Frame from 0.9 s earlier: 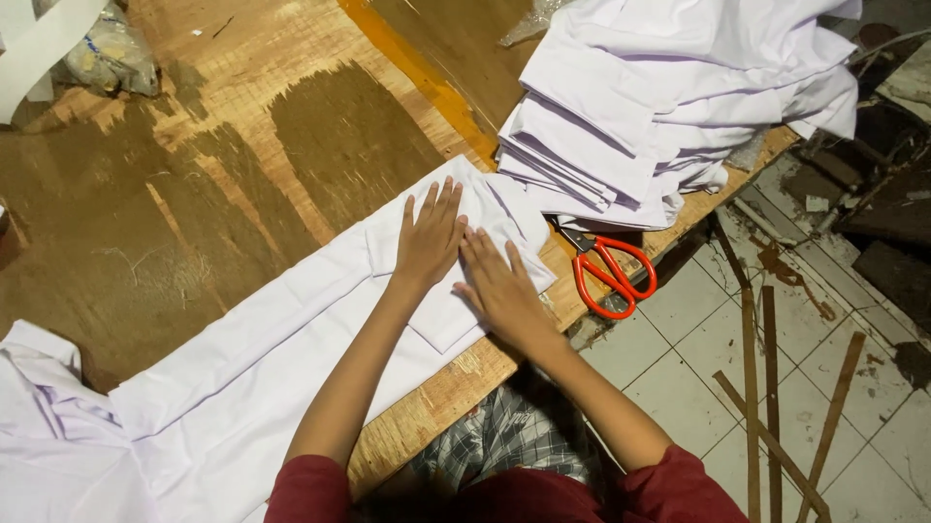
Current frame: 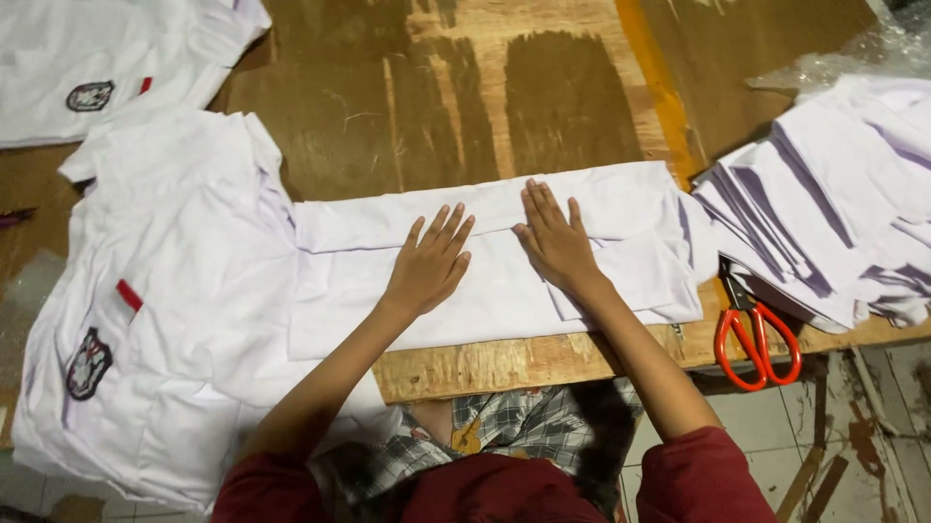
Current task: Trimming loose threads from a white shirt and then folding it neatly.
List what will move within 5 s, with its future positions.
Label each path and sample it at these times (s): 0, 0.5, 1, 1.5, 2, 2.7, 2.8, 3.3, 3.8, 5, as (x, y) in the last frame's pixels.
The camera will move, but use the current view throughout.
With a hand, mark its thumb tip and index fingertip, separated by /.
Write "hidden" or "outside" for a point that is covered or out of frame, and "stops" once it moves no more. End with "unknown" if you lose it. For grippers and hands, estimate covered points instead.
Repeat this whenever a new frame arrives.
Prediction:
partly folded white shirt: (502, 264) (517, 261) (506, 266) (510, 267) (513, 263) (523, 261) (523, 259) (530, 255) stops
left hand: (468, 254)/(473, 218) (321, 295)/(299, 260) (330, 343)/(286, 332) (318, 351)/(307, 367) (368, 339)/(298, 338) (416, 333)/(434, 306) (419, 336)/(438, 309) (412, 349)/(436, 327) (386, 270)/(354, 236) (414, 259)/(427, 240)
right hand: (515, 226)/(522, 193) (442, 253)/(424, 216) (365, 247)/(366, 238) (339, 224)/(325, 196) (332, 218)/(319, 202) (379, 192)/(366, 177) (393, 196)/(370, 175) (422, 207)/(400, 176) (416, 199)/(401, 187) (443, 218)/(439, 198)

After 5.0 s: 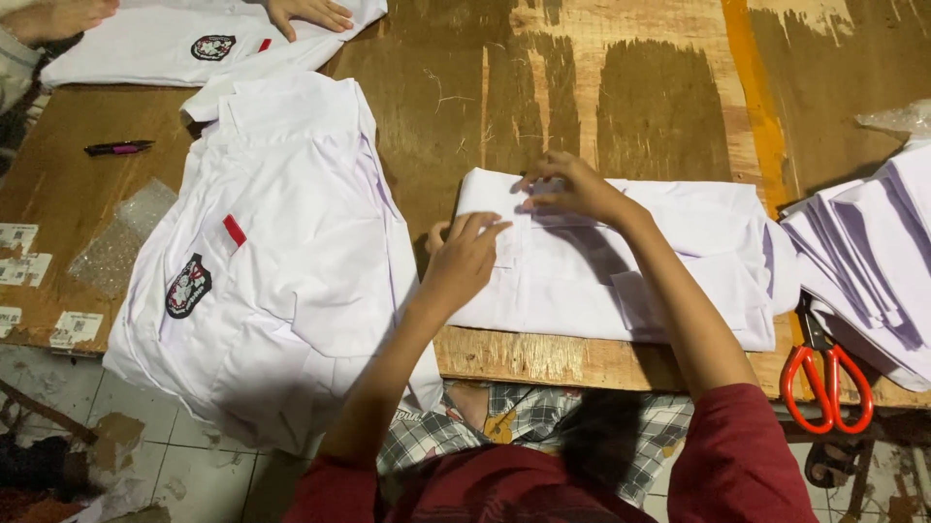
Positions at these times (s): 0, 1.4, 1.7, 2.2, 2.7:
left hand: (491, 245)/(506, 229) (500, 205)/(504, 168) (514, 213)/(520, 207) (531, 206)/(530, 204) (536, 204)/(531, 213)
right hand: (526, 210)/(524, 190) (522, 226)/(526, 211) (527, 210)/(531, 205) (559, 206)/(561, 202) (833, 339)/(840, 333)

